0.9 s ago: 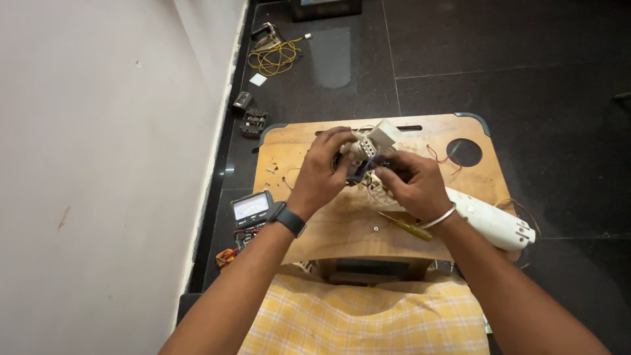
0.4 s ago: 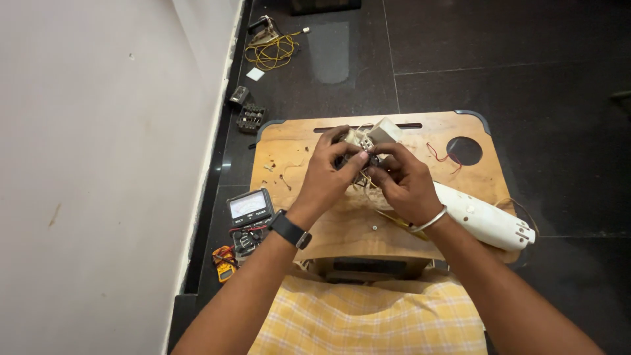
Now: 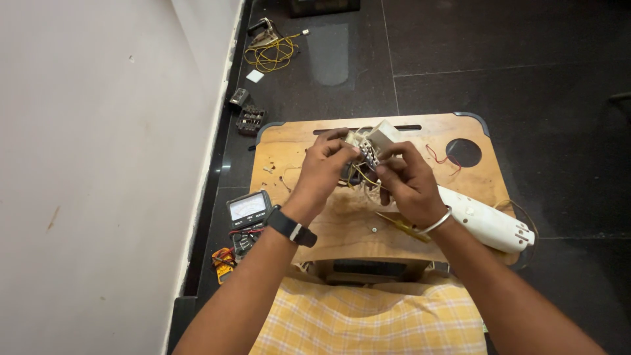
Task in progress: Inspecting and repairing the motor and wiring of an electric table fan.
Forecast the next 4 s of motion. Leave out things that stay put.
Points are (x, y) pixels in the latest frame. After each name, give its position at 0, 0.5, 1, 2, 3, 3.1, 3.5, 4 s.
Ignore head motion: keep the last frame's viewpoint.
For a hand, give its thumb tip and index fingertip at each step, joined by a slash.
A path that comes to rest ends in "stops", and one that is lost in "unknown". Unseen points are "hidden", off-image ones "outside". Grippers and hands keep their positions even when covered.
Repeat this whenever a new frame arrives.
left hand: (354, 150)/(358, 157) (352, 151)/(358, 157) (358, 167)/(354, 157) (350, 167)/(343, 150) (340, 172)/(341, 160) (347, 171)/(342, 167) (355, 175)/(344, 147) (352, 178)/(351, 171)
right hand: (379, 174)/(383, 158) (374, 183)/(370, 162) (376, 178)/(368, 154) (395, 169)/(397, 164) (379, 169)/(370, 163) (372, 178)/(364, 161) (376, 174)/(372, 166) (384, 164)/(379, 161)

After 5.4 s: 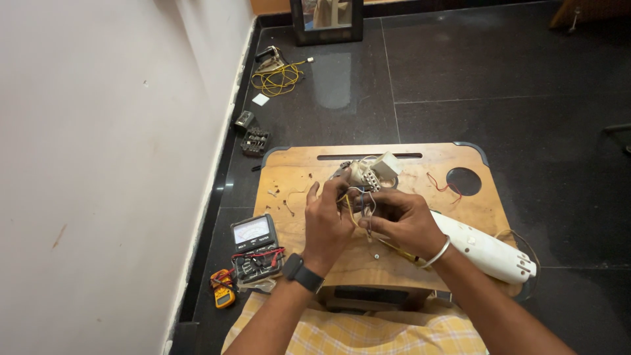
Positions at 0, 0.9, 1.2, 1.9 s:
left hand: (350, 198)/(348, 173) (350, 191)/(344, 184) (343, 195)/(346, 179) (345, 196)/(334, 196)
right hand: (365, 222)/(359, 202) (388, 211)/(381, 197) (375, 210)/(383, 205) (373, 201)/(387, 199)

